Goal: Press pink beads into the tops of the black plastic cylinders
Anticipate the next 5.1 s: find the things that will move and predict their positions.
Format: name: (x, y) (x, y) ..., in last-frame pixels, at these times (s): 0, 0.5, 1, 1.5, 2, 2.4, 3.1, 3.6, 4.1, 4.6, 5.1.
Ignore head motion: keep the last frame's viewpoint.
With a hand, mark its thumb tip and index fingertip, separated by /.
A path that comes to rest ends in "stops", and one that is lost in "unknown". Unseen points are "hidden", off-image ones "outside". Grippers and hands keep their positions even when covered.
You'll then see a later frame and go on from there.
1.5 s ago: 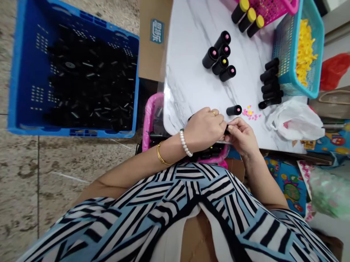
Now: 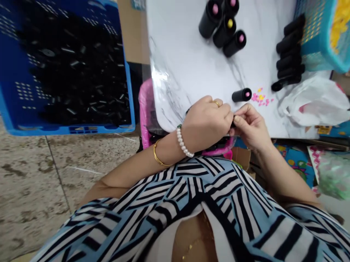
black plastic cylinder with pink bead: (242, 95) (242, 95) (242, 95) (242, 95) (242, 95) (239, 48) stops
black plastic cylinder: (233, 122) (234, 121) (233, 120) (236, 119) (232, 110) (234, 63) stops
black plastic cylinder: hidden hidden hidden hidden (212, 116) (212, 116) (212, 116) (212, 116) (212, 116) (219, 122) (227, 123)
black plastic cylinder: hidden hidden hidden hidden hidden hidden (225, 102) (233, 111) stops
small pink bead: hidden hidden hidden hidden hidden hidden hidden (257, 108) (254, 112) (250, 117) (245, 123)
left hand: (230, 117)/(224, 120) (236, 122)/(224, 116) (231, 114)/(225, 116) (232, 114)/(226, 115) (218, 126)/(229, 114) (214, 126)/(226, 99) (217, 117)/(234, 115) (225, 119)/(250, 98) (237, 119)/(246, 98) (236, 125)/(238, 115) (238, 127)/(233, 118)
right hand: (234, 118)/(238, 117) (243, 121)/(246, 115) (237, 118)/(238, 120) (238, 120)/(236, 118) (227, 114)/(255, 85) (226, 58)/(250, 34) (235, 122)/(255, 95) (257, 112)/(263, 102) (252, 115)/(253, 107) (237, 135)/(248, 121) (245, 124)/(243, 125)

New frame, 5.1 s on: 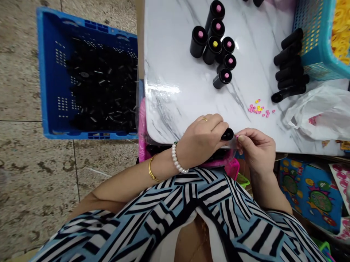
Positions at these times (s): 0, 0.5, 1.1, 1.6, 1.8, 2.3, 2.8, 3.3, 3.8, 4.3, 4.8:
black plastic cylinder: (227, 135) (230, 134) (231, 134) (229, 136) (225, 134) (207, 51) stops
black plastic cylinder: (220, 125) (220, 125) (220, 125) (220, 125) (220, 125) (220, 125) (222, 131) (222, 132) (222, 134) (222, 133) (209, 124)
small pink bead: (237, 136) (237, 134) hidden hidden hidden (211, 92) stops
left hand: (231, 140)/(225, 131) (229, 140)/(225, 129) (231, 139)/(225, 129) (233, 138)/(224, 132) (232, 143)/(224, 131) (210, 111)/(205, 78) (227, 139)/(234, 111) (221, 136)/(220, 128) (221, 134)/(220, 127) (219, 132)/(218, 129) (209, 127)/(208, 117)
right hand: (237, 138)/(236, 138) (238, 134)/(240, 135) (231, 132)/(234, 135) (223, 132)/(233, 130) (226, 132)/(230, 124) (277, 122)/(276, 120) (264, 123)/(265, 124) (223, 137)/(228, 138) (221, 128)/(230, 128) (222, 131)/(232, 129) (221, 126)/(230, 107)

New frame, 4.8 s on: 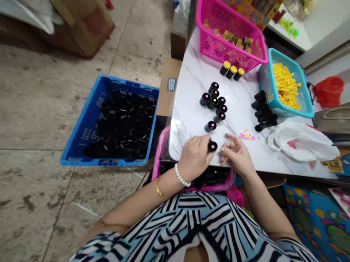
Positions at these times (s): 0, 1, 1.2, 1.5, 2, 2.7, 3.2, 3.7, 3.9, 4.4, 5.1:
black plastic cylinder: (212, 146) (208, 114) stops
black plastic cylinder: hidden hidden hidden hidden hidden hidden hidden hidden hidden (218, 138) (209, 136)
left hand: (212, 149)/(211, 142) (237, 135)/(238, 127) (252, 122)/(256, 112) (259, 122)/(264, 111) (263, 122)/(269, 109) (264, 119)/(269, 111) (266, 120)/(263, 112) (267, 120)/(265, 112) (269, 118)/(268, 112) (219, 142)/(218, 132) (208, 156)/(206, 146)
right hand: (220, 147)/(225, 135) (275, 123)/(278, 115) (278, 124)/(281, 114) (268, 129)/(267, 123) (276, 126)/(275, 127) (270, 127)/(269, 123) (267, 129)/(269, 125) (274, 118)/(274, 113) (271, 120)/(272, 115) (228, 146)/(230, 137) (232, 156)/(232, 146)

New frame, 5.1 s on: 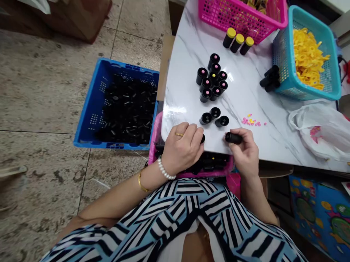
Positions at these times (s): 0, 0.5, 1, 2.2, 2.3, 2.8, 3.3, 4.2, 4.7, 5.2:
black plastic cylinder: (202, 138) (220, 138) (219, 141) (220, 143) stops
black plastic cylinder: (234, 138) (232, 134) (229, 131) stops
left hand: (204, 141)/(201, 130) (220, 143)/(222, 129) (218, 146)/(222, 132) (221, 148)/(216, 139) (221, 148)/(216, 139) (220, 145)/(216, 139) (220, 145)/(216, 140) (219, 145)/(217, 140) (219, 145)/(216, 141) (216, 147)/(218, 140)
right hand: (231, 141)/(231, 131) (231, 139)/(237, 129) (245, 130)/(246, 121) (222, 144)/(222, 143) (222, 143)/(224, 143) (222, 147)/(222, 145) (223, 149)/(222, 145) (224, 149)/(222, 145) (222, 149)/(223, 150) (239, 144)/(237, 141)

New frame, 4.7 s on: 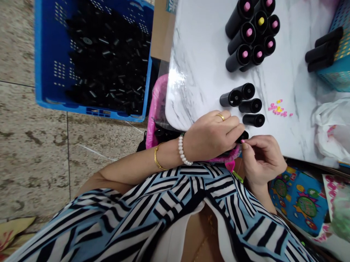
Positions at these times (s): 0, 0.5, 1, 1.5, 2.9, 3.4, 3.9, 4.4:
black plastic cylinder: (243, 137) (240, 137) (240, 135) (241, 132) (241, 130) (242, 135) stops
small pink bead: hidden hidden hidden hidden hidden (263, 148) (248, 139) (254, 123)
left hand: (241, 137)/(236, 130) (236, 139)/(240, 130) (255, 154)/(247, 152) (239, 135)/(247, 125) (237, 136)/(242, 122) (239, 138)/(241, 128) (239, 137)/(239, 130) (241, 137)/(238, 132)
right hand: (243, 142)/(244, 144) (267, 139)/(264, 135) (253, 143)/(239, 136) (278, 135)/(280, 126) (249, 147)/(264, 137) (256, 151)/(257, 147) (246, 138)/(247, 136) (246, 127)/(252, 135)

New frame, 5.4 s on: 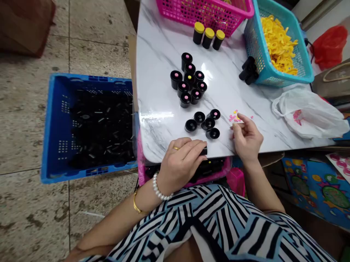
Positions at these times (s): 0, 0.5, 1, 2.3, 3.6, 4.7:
black plastic cylinder: (204, 151) (203, 148) (199, 150) (194, 156) (196, 155) (178, 112)
left hand: (204, 154)/(207, 143) (206, 151)/(207, 141) (198, 153)/(205, 148) (203, 154)/(204, 149) (205, 154)/(205, 151) (194, 135)/(191, 125)
right hand: (233, 123)/(236, 113) (218, 153)/(222, 138) (222, 147)/(224, 148) (208, 156)/(210, 157) (207, 148)/(216, 151) (217, 159)/(217, 145)

